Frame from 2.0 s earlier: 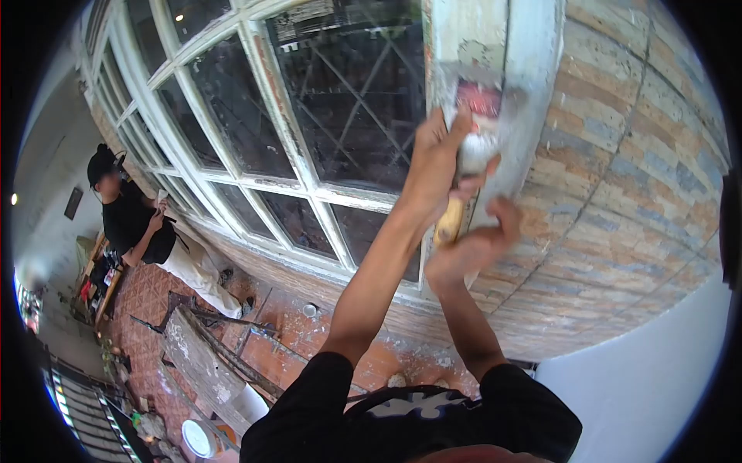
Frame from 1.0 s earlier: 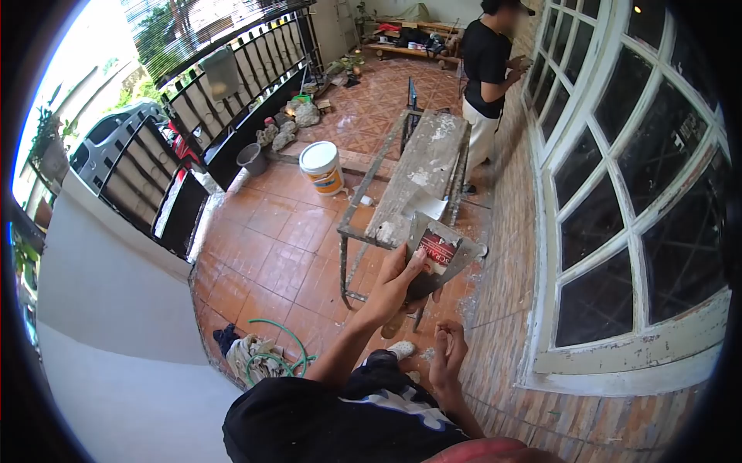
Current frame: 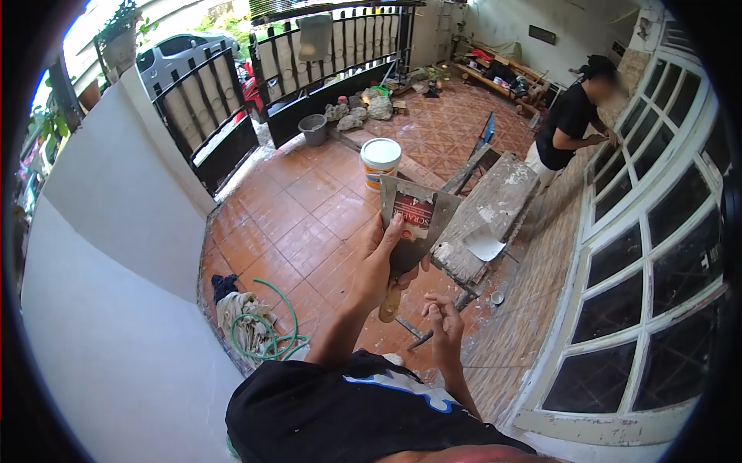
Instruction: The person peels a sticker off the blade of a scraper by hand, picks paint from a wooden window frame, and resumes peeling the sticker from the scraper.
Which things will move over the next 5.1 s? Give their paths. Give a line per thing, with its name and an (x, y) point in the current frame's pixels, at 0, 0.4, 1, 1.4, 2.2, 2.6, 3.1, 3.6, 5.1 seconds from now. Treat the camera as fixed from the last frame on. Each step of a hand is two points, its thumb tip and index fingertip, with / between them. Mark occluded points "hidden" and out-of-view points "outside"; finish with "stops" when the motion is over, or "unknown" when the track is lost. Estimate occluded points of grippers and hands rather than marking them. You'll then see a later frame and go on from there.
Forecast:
metal scraper with wooden handle and red sticker: (407, 245) (424, 248) (475, 252) (578, 336) (562, 439) (562, 456) (580, 458) hidden hidden
left hand: (395, 214)/(413, 217) (416, 214)/(431, 219) (472, 218)/(485, 223) (594, 312)/(592, 324) (583, 422)/(590, 418) (592, 382)/(585, 399) (571, 415)/(579, 418) unknown
right hand: (432, 308)/(426, 299) (434, 309)/(428, 302) (472, 307)/(465, 302) (524, 370)/(520, 361) (537, 435)/(535, 428) (547, 454)/(542, 445) (565, 457)/(562, 449) (638, 446)/(638, 451) (649, 437)/(649, 444)

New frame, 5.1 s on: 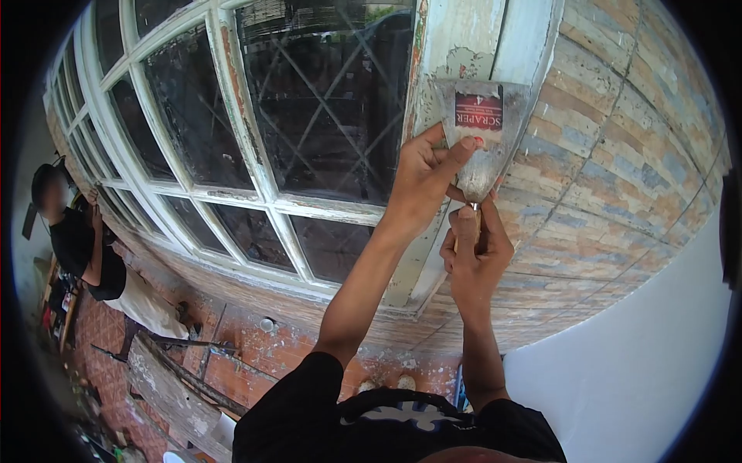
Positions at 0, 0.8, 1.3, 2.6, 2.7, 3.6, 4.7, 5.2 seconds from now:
metal scraper with wooden handle and red sticker: (478, 162) (479, 162) (479, 161) (484, 147) (480, 138) (484, 156) (489, 148) (489, 151)
left hand: (474, 139)/(478, 130) (475, 142)/(479, 131) (476, 141)/(481, 131) (482, 127)/(486, 120) (482, 123)/(489, 118) (485, 135)/(489, 126) (486, 127)/(493, 117) (487, 129)/(492, 122)
right hand: (464, 208)/(469, 184) (465, 211)/(471, 184) (470, 210)/(477, 182) (472, 192)/(475, 167) (473, 196)/(477, 171) (473, 206)/(478, 185) (478, 199)/(484, 177) (483, 200)/(487, 177)

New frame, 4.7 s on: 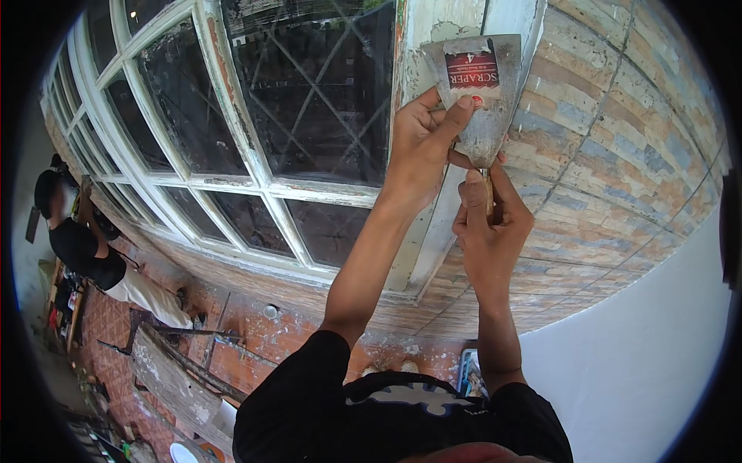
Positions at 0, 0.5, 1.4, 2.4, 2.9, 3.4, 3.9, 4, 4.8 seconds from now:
metal scraper with wooden handle and red sticker: (478, 123) (478, 126) (476, 121) (476, 124) (491, 114) (447, 136) (455, 129) (459, 131) (512, 114)
left hand: (473, 100)/(482, 91) (473, 102)/(482, 96) (471, 95)/(479, 90) (483, 94)/(480, 77) (487, 73)/(504, 75) (433, 103)/(439, 98) (436, 90)/(448, 80) (439, 94)/(449, 81) (475, 87)/(494, 80)
right hand: (467, 175)/(475, 154) (473, 176)/(478, 153) (466, 173)/(474, 152) (467, 174)/(468, 154) (494, 167)/(495, 147) (469, 189)/(464, 171) (500, 178)/(500, 160) (512, 189)/(515, 165) (567, 158)/(563, 136)

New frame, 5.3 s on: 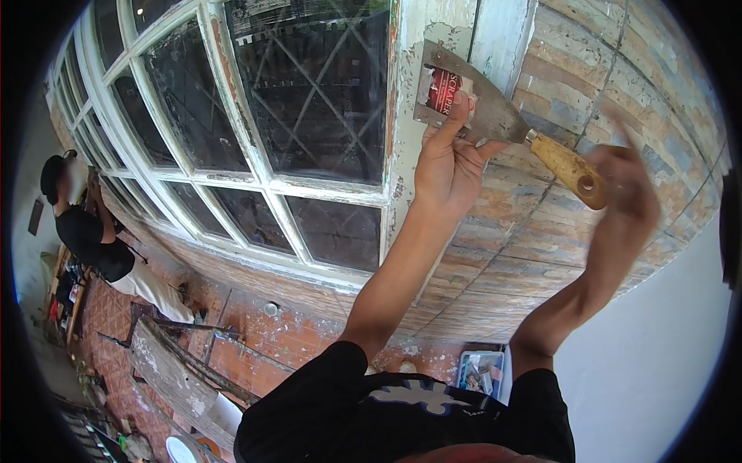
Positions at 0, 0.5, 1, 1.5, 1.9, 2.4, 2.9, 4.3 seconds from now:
metal scraper with wooden handle and red sticker: (496, 118) (484, 107) (490, 120) (489, 118) (487, 114) (487, 115) (497, 126) (455, 131)
left hand: (451, 99)/(477, 91) (440, 86)/(465, 78) (456, 102)/(479, 95) (448, 100)/(473, 89) (448, 96)/(471, 85) (444, 94)/(466, 82) (458, 106)/(471, 98) (458, 88)/(471, 118)
right hand: (619, 155)/(606, 125) (676, 181)/(626, 81) (711, 308)/(709, 176) unknown

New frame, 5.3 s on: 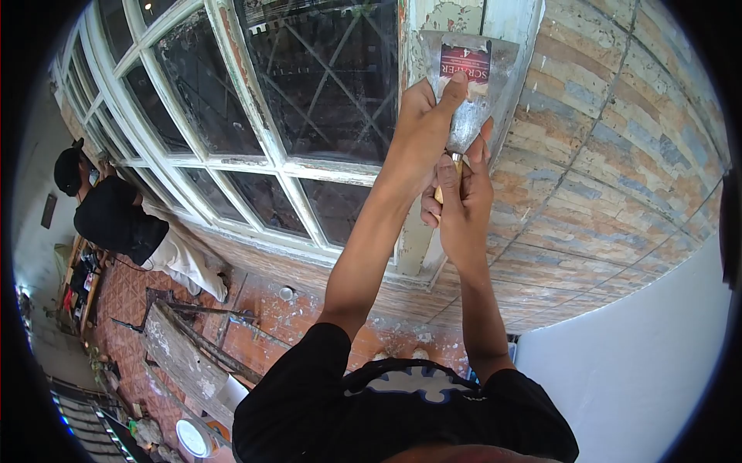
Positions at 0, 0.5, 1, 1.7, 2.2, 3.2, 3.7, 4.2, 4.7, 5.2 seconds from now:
metal scraper with wooden handle and red sticker: (464, 116) (458, 111) (457, 109) (456, 116) (468, 117) (468, 89) (465, 103) (465, 108) (467, 106) (480, 103)
left hand: (463, 72)/(479, 99) (458, 64)/(474, 99) (458, 63)/(475, 93) (457, 67)/(473, 98) (472, 68)/(489, 101) (469, 40)/(489, 73) (464, 51)/(475, 85) (464, 57)/(473, 89) (464, 57)/(473, 89) (476, 51)/(492, 80)
right hand: (444, 160)/(442, 143) (432, 157)/(437, 138) (433, 153)/(436, 137) (429, 161)/(429, 148) (445, 157)/(444, 146) (443, 135)/(445, 122) (437, 145)/(445, 127) (433, 149)/(442, 134) (434, 149)/(449, 128) (456, 144)/(460, 127)

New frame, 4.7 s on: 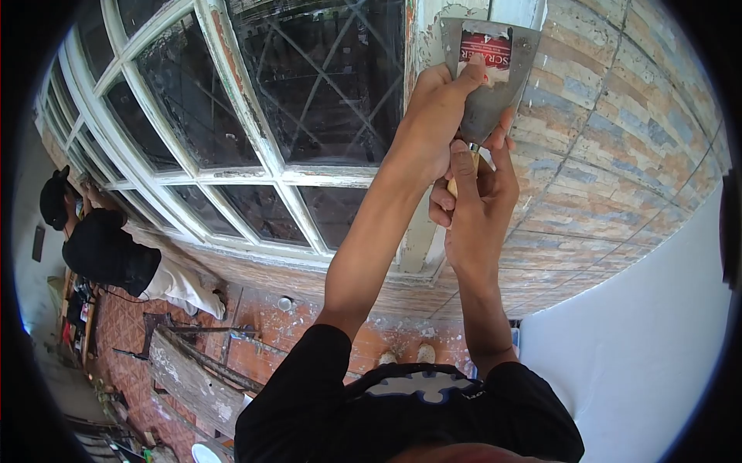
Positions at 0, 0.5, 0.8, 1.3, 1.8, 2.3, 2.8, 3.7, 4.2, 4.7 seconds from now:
metal scraper with wooden handle and red sticker: (481, 105) (493, 103) (513, 100) (471, 293) (496, 287) (485, 293) (494, 296) (478, 280) (462, 286) (454, 291)
left hand: (477, 59)/(484, 89) (489, 53)/(501, 80) (514, 56)/(530, 87) (394, 80)/(388, 73) (447, 23)/(439, 9) (449, 21)/(433, 15) (441, 20)/(428, 7) (451, 29)/(436, 12) (446, 18)/(436, 8) (433, 20)/(441, 8)
right hand: (454, 149)/(463, 127) (475, 142)/(473, 125) (493, 143)/(489, 129) (473, 317)/(471, 317) (502, 307)/(506, 311) (495, 310)/(501, 314) (501, 316)/(503, 322) (487, 302)/(494, 308) (475, 304)/(482, 307) (470, 305)/(479, 308)

